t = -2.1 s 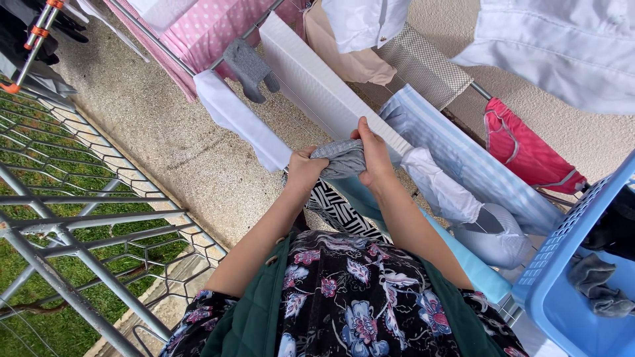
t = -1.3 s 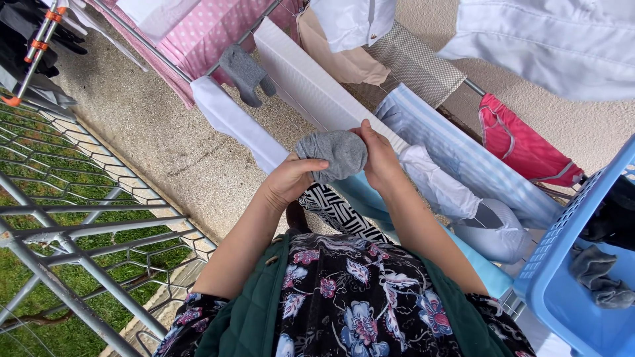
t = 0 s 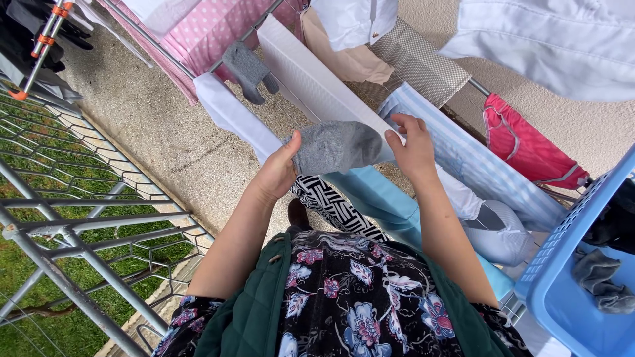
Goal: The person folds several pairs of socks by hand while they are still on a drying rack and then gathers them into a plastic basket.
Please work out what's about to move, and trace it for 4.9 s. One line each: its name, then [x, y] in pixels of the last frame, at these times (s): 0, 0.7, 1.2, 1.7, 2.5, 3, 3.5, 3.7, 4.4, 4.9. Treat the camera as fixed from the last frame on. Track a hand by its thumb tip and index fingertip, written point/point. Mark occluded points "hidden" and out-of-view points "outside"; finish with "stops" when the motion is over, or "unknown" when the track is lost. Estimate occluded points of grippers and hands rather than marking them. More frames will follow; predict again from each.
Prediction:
light gray ribbed sock: [335, 147] [336, 152] [335, 146] [356, 169] [323, 147] [344, 156] [342, 146] [343, 143] [334, 131] [352, 119]
left hand: [299, 127]/[319, 132] [330, 128]/[333, 141] [285, 150]/[282, 144] [347, 162]/[341, 127] [281, 131]/[275, 122] [343, 145]/[335, 131] [338, 150]/[324, 141] [348, 139]/[336, 106] [347, 104]/[338, 84] [301, 116]/[302, 122]
right hand: [389, 134]/[395, 118] [365, 127]/[364, 127] [398, 115]/[401, 115] [337, 137]/[333, 136] [381, 142]/[377, 122] [364, 122]/[352, 119] [358, 144]/[362, 125] [360, 131]/[362, 110] [343, 96]/[351, 90] [428, 68]/[425, 74]

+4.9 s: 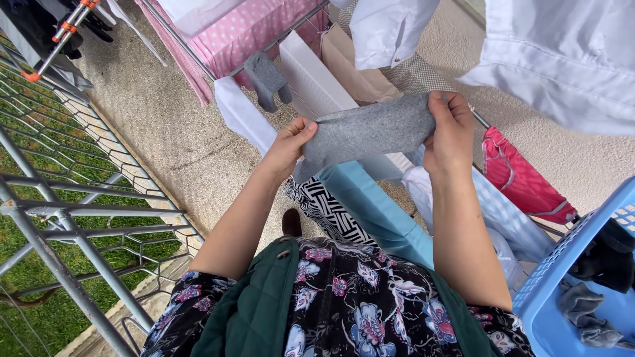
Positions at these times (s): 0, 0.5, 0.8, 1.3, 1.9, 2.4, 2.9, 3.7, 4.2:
light gray ribbed sock: [363, 133] [353, 166] [335, 140] [299, 102] [282, 112] [287, 113] [290, 115] [292, 109] [292, 106]
left hand: [315, 125]/[315, 131] [315, 151]/[310, 159] [302, 127]/[302, 136] [273, 97]/[277, 105] [271, 102]/[273, 112] [282, 112]/[281, 117] [285, 114]/[280, 117] [274, 112]/[277, 110] [253, 54]/[251, 63]
right hand: [438, 95]/[435, 100] [416, 140]/[415, 143] [386, 117]/[388, 119] [346, 84]/[353, 73] [294, 95]/[296, 90] [297, 137]/[303, 143] [295, 147]/[300, 143] [300, 159]/[297, 159] [309, 137]/[304, 135]

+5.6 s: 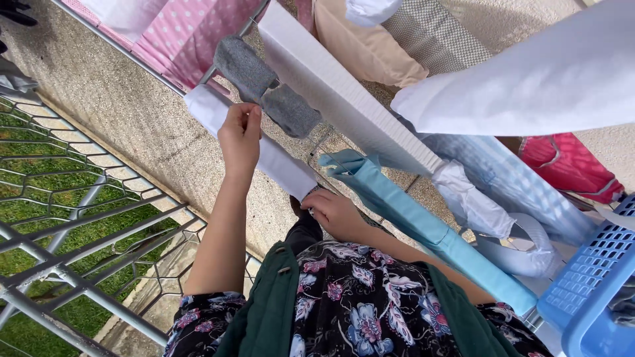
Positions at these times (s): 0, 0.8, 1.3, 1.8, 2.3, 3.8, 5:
dark gray sock with size print: [625, 299] [625, 299] [625, 299] [625, 299] [625, 299] [485, 254] [414, 200]
left hand: [254, 110]/[257, 111] [381, 154]/[382, 158] [432, 179]/[429, 180] [458, 186]/[454, 189] [441, 184]/[439, 187] [554, 296]/[543, 279] [419, 207]/[406, 203]
right hand: [313, 206]/[301, 207] [457, 278]/[450, 273] [536, 336]/[532, 327] outside outside [548, 309]/[569, 291] [449, 210]/[450, 201]

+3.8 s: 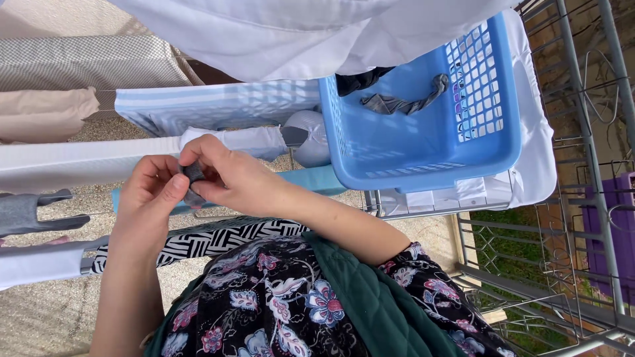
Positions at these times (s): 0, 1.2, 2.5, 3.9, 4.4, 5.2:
dark gray sock with size print: [192, 181] [200, 181] [141, 188] [19, 191] outside [8, 190]
left hand: [192, 174]/[189, 168] [170, 188]/[160, 194] [118, 190]/[121, 186] outside outside outside
right hand: [196, 187]/[188, 162] [186, 169]/[179, 162] [112, 241]/[99, 210] [69, 139]/[71, 135] [35, 149]/[17, 171] [44, 150]/[46, 186]

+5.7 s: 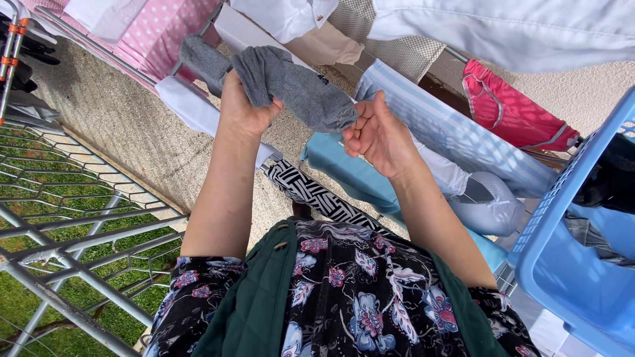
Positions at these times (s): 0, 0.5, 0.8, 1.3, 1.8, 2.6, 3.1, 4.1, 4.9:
dark gray sock with size print: [296, 87] [339, 109] [352, 113] [359, 127] [345, 131] [343, 129] [354, 138] stops
left hand: [268, 65]/[279, 62] [332, 108]/[336, 94] [333, 111]/[329, 110] [347, 140]/[344, 131] [326, 118]/[321, 118] [329, 122]/[324, 119] [352, 153]/[348, 142] [354, 141]/[357, 131] [354, 120]/[365, 127]
right hand: [382, 95]/[355, 111] [331, 123]/[349, 103] [370, 107]/[371, 95] [376, 119]/[381, 118] [342, 136]/[349, 123] [348, 130]/[359, 124] [371, 102]/[368, 113] [389, 122]/[382, 129] [379, 128]/[381, 124]

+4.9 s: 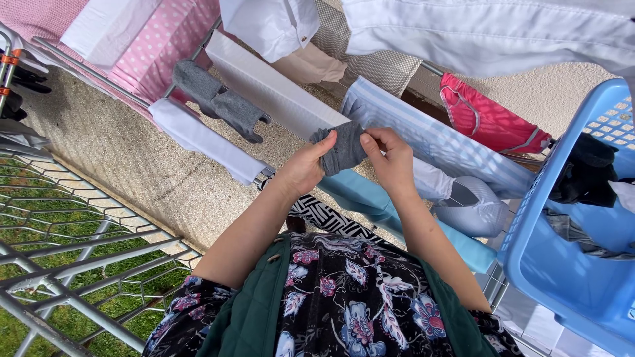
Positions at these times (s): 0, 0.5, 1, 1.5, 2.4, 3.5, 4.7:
dark gray sock with size print: [340, 147] [359, 141] [366, 140] [380, 139] [338, 143] [327, 133] [280, 137]
left hand: [339, 129]/[350, 135] [296, 139]/[295, 140] [280, 143]/[272, 145] [364, 164]/[354, 142] [306, 116]/[304, 116] [262, 102]/[261, 113] [272, 136]/[268, 141]
right hand: [364, 136]/[366, 133] [452, 117]/[447, 124] [465, 100]/[458, 109] [401, 100]/[389, 102] [383, 134]/[393, 107] [412, 106]/[415, 108] [299, 111]/[299, 102]

